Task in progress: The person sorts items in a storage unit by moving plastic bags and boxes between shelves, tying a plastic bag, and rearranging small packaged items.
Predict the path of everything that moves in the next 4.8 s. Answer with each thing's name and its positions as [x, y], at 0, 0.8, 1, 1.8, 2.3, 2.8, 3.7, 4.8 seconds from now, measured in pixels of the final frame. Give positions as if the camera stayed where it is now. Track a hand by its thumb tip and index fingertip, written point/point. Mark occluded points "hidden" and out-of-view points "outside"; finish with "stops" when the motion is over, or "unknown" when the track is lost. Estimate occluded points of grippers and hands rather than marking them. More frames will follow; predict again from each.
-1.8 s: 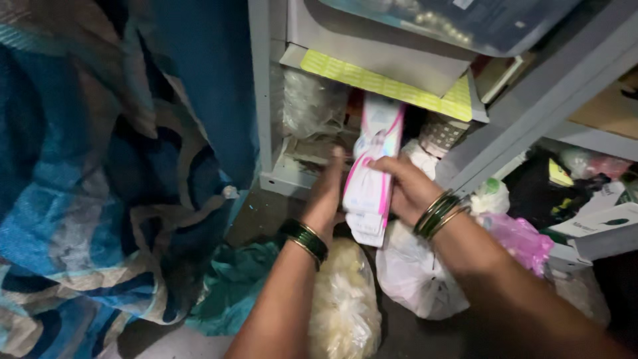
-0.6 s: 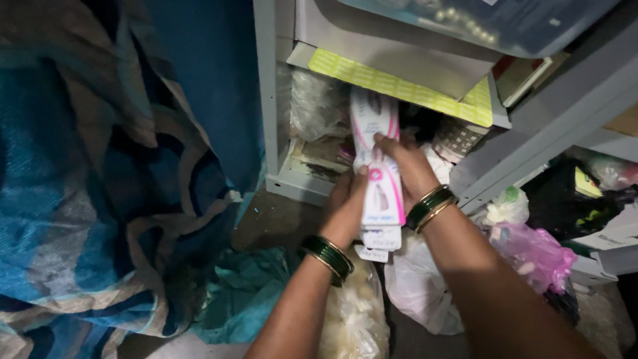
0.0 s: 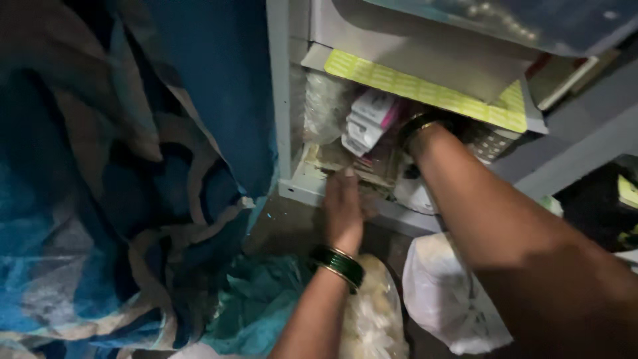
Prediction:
stack of white and pink packages: [373, 115] [341, 126] [365, 120] [387, 163] [403, 184] [453, 292] outside outside
left hand: [346, 171]/[352, 169] [356, 179]/[353, 170] [355, 180]/[349, 172] [370, 170]/[353, 167] [390, 206]/[385, 188] [433, 338]/[430, 273] [562, 236]/[545, 218] outside
right hand: [399, 65]/[386, 68] [366, 84]/[399, 84] [400, 76]/[392, 78] [380, 144]/[385, 127] [412, 136]/[398, 132] [577, 253]/[618, 198] outside outside

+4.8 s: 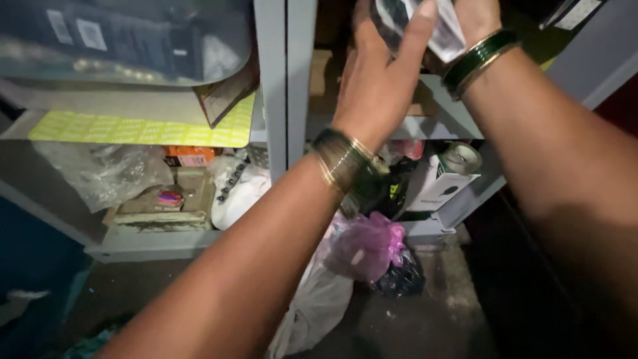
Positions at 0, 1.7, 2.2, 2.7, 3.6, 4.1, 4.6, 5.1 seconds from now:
stack of white and pink packages: [424, 22] hidden [476, 14] [448, 2] hidden hidden hidden hidden
left hand: [440, 14]/outside outside outside outside outside outside outside outside

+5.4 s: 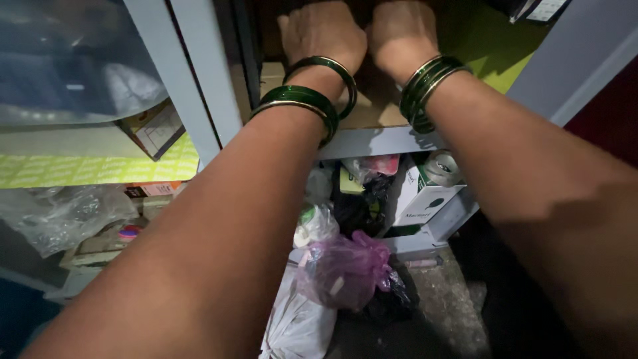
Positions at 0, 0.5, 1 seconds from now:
left hand: [350, 27]/[338, 21] [344, 35]/[342, 36] [357, 102]/[349, 16]
right hand: [374, 24]/[383, 25] [377, 44]/[382, 45] [376, 88]/[375, 27]

